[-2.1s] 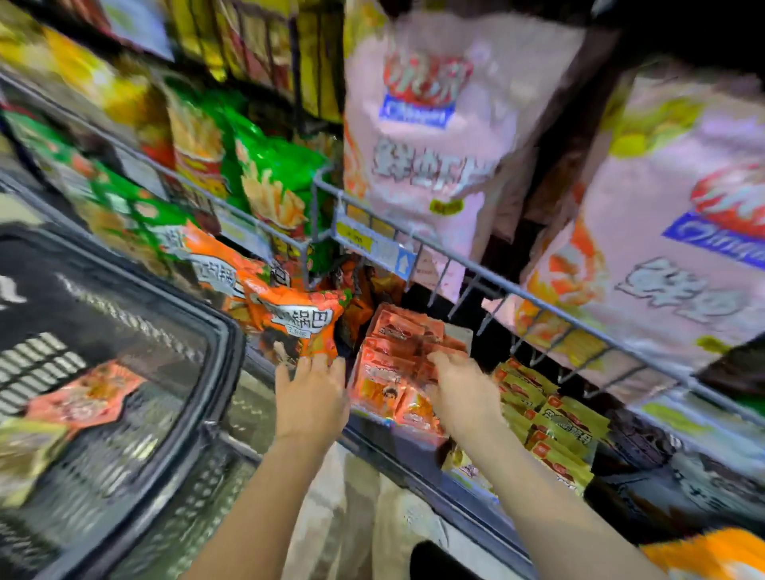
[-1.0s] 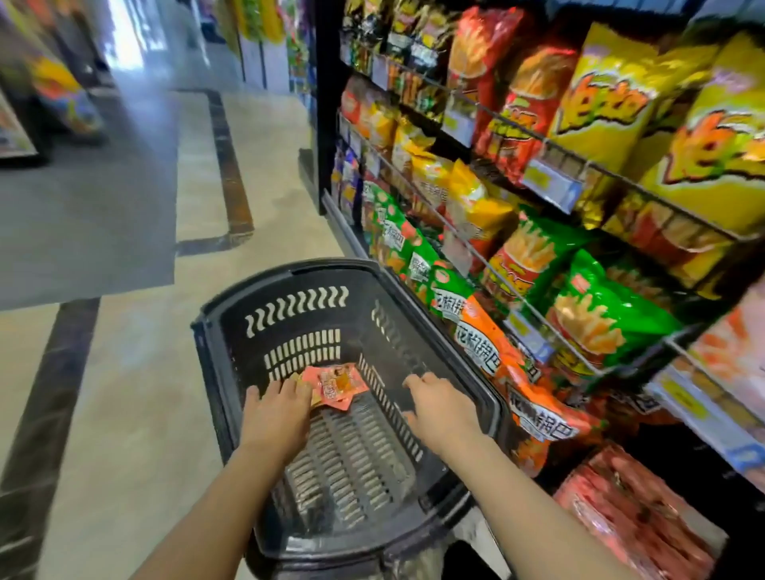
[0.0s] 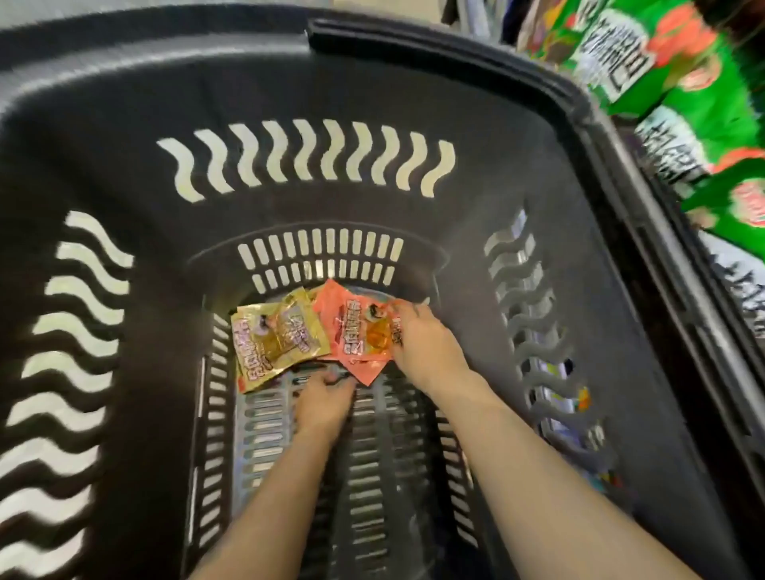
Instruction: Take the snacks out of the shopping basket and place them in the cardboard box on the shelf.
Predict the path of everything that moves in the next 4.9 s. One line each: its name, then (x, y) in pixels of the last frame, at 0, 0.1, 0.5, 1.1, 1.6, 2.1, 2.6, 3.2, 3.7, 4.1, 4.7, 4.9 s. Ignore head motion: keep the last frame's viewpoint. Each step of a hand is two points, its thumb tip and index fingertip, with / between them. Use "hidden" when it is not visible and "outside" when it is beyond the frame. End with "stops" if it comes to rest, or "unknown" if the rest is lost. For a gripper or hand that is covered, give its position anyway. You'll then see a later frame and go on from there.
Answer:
pink snack packet: (368, 328) (365, 328) (358, 332) (379, 346) (399, 367) (389, 374) (394, 377) (451, 384) hidden hidden hidden hidden
pink snack packet: (336, 325) (336, 325) (334, 343) (341, 396) (314, 411) (308, 399) (294, 392) (313, 391) hidden hidden hidden hidden
left hand: (356, 374)/(337, 375) (361, 366)/(343, 370) (358, 370)/(350, 360) (322, 388)/(326, 375) (306, 401)/(287, 393) (325, 381)/(294, 424) (317, 390)/(297, 391) (331, 396)/(317, 373) outside unknown
right hand: (392, 337)/(391, 302) (387, 330)/(385, 294) (374, 342)/(378, 297) (371, 358)/(385, 337) (387, 375)/(400, 357) (381, 385)/(397, 363) (385, 382)/(397, 366) (434, 395)/(455, 367) unknown

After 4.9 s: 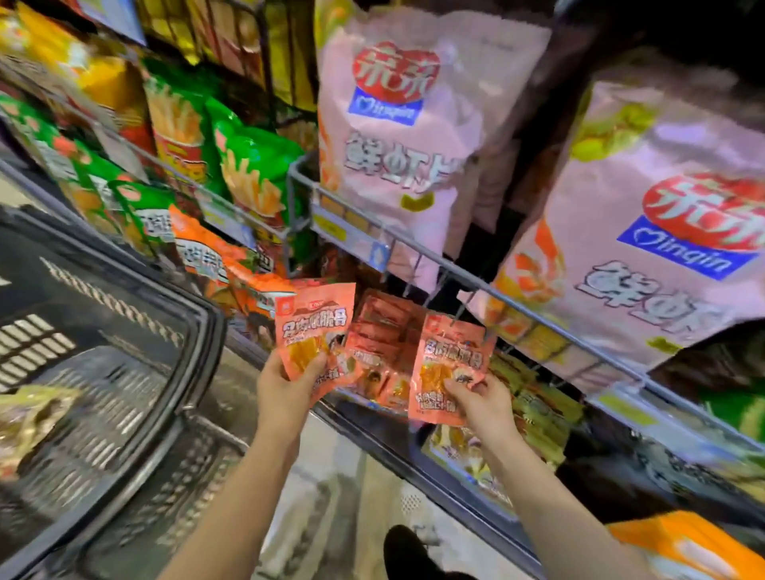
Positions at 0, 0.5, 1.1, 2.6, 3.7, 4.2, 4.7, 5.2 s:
pink snack packet: (451, 370) (430, 371) (409, 372) stops
pink snack packet: (319, 337) (352, 353) (342, 356) (370, 367) (363, 365) (364, 371) (364, 364) (362, 361)
left hand: (322, 356)/(318, 345) (358, 364)/(344, 364) (347, 366)/(341, 359) (366, 379)/(357, 356) (337, 376)/(341, 365) (334, 371)/(342, 357) (334, 381)/(329, 363) (327, 378)/(325, 364)
right hand: (445, 382)/(451, 373) (424, 382)/(441, 383) (408, 387)/(419, 388) (375, 367)/(373, 359) (373, 364)/(369, 366) (369, 369)/(373, 381) (368, 372)/(378, 368) (403, 365)/(409, 346)

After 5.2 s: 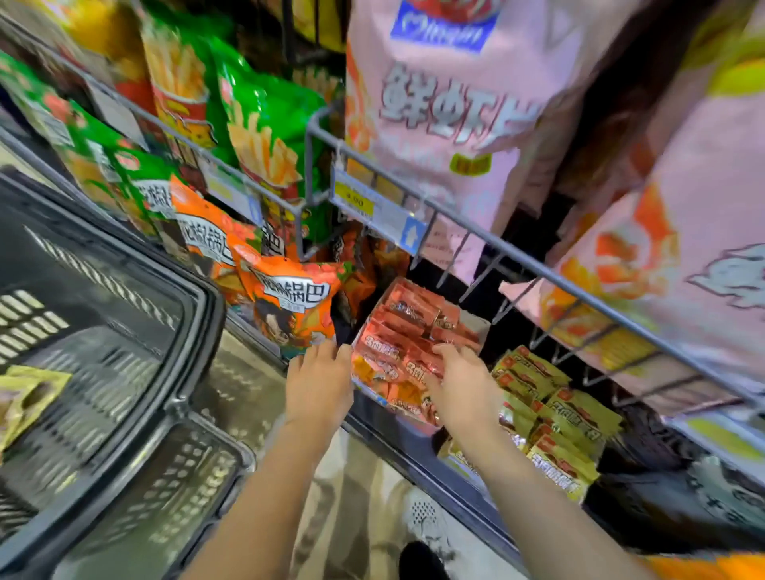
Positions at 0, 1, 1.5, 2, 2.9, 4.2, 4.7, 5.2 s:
yellow snack packet: (10, 404) (10, 404) (10, 404) (10, 404) (13, 424) (80, 451) (78, 450) (20, 427)
yellow snack packet: (43, 387) (43, 387) (43, 387) (43, 387) (41, 384) (101, 383) (107, 381) (62, 352)
left hand: (340, 376)/(338, 360) outside outside outside (26, 430)/outside (68, 432)/(55, 473) (83, 429)/(65, 439) (14, 416)/(5, 418)
right hand: (426, 365)/(432, 344) outside (51, 346)/(47, 322) (69, 364)/(64, 349) (68, 376)/(52, 369) (98, 386)/(122, 363) (99, 383)/(118, 368) (53, 356)/(72, 338)

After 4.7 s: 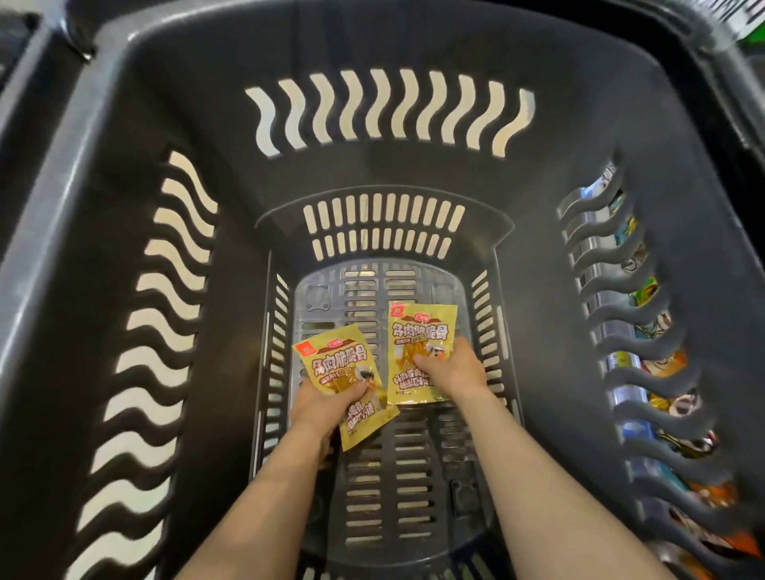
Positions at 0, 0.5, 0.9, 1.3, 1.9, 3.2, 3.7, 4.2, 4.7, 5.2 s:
yellow snack packet: (347, 383) (339, 349) (347, 379) hidden hidden hidden outside outside outside outside
yellow snack packet: (421, 352) (451, 342) (665, 463) hidden hidden hidden hidden outside outside outside
left hand: (370, 385)/(351, 376) (354, 358)/(345, 343) (388, 399)/(373, 375) unknown
right hand: (417, 351)/(437, 343) (441, 338)/(470, 327) (617, 450)/(668, 441) unknown

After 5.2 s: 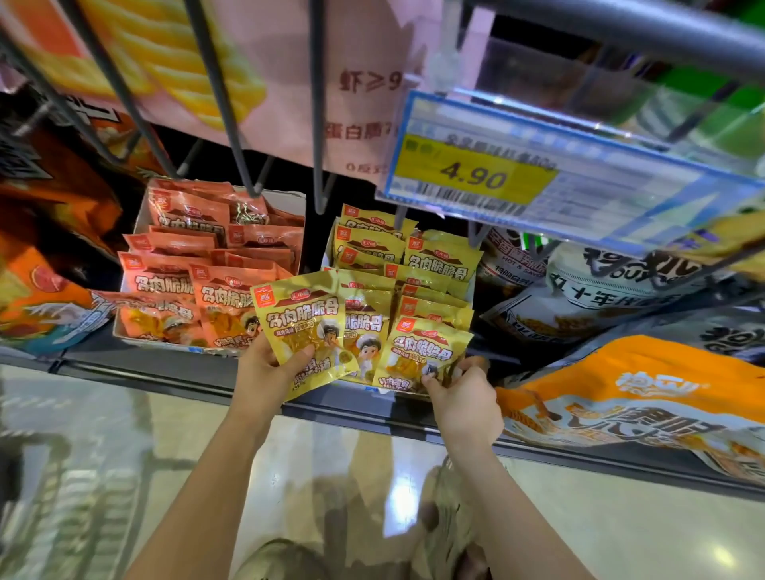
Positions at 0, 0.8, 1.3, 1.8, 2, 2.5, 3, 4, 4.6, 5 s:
yellow snack packet: (306, 331) (337, 334) (383, 310) (343, 335) (352, 347) (352, 344) (348, 347) stops
yellow snack packet: (420, 356) (440, 356) stops
cardboard box of pink snack packets: (212, 267) (212, 267) (212, 267) (212, 267) (212, 267) (212, 267) (212, 267) (212, 267) (196, 281) (207, 316)
left hand: (311, 346)/(306, 327) (322, 355)/(321, 327) (288, 388)/(276, 356) (293, 459)/(295, 379) (293, 435)/(298, 366) (291, 431)/(299, 367) (283, 395)/(291, 343) (166, 370)/(179, 316) (154, 416)/(169, 357) (157, 495)/(169, 417)
right hand: (430, 371)/(461, 369) (340, 343)/(344, 326) (384, 321)/(403, 348) (354, 342)/(366, 344) (370, 355)/(378, 370) (366, 352)/(374, 370) (376, 363)/(382, 369) (241, 378)/(242, 333) (235, 392)/(234, 363) (238, 438)/(234, 401)

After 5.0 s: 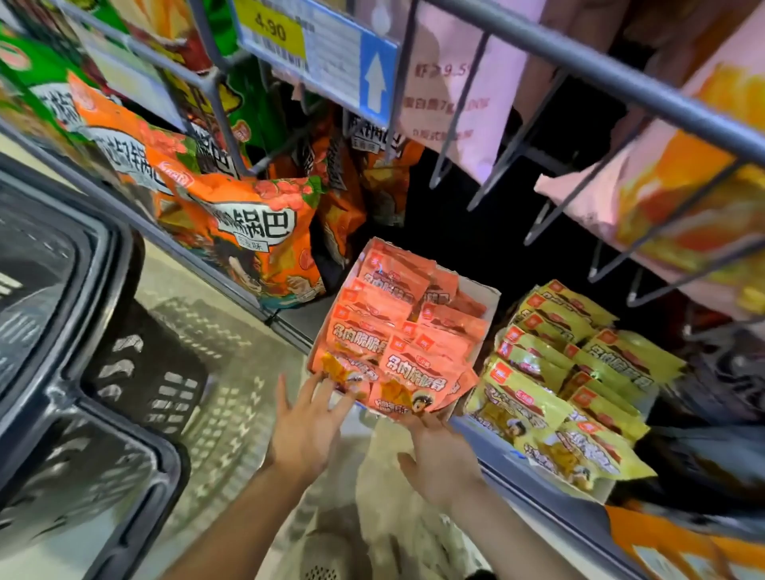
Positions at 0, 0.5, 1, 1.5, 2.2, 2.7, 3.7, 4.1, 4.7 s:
left hand: (314, 459)/(343, 399) (334, 383)/(326, 377) (340, 320)/(330, 295) (371, 261)/(356, 252) (366, 279)/(359, 285) (362, 275)/(358, 282) (357, 277)/(351, 280) stops
right hand: (400, 446)/(397, 410) (413, 374)/(411, 362) (431, 264)/(429, 252) (417, 268)/(415, 252) (415, 275)/(417, 260) (414, 267)/(425, 268) (430, 266)/(428, 260) (421, 283)/(416, 272) (414, 272)/(405, 252)

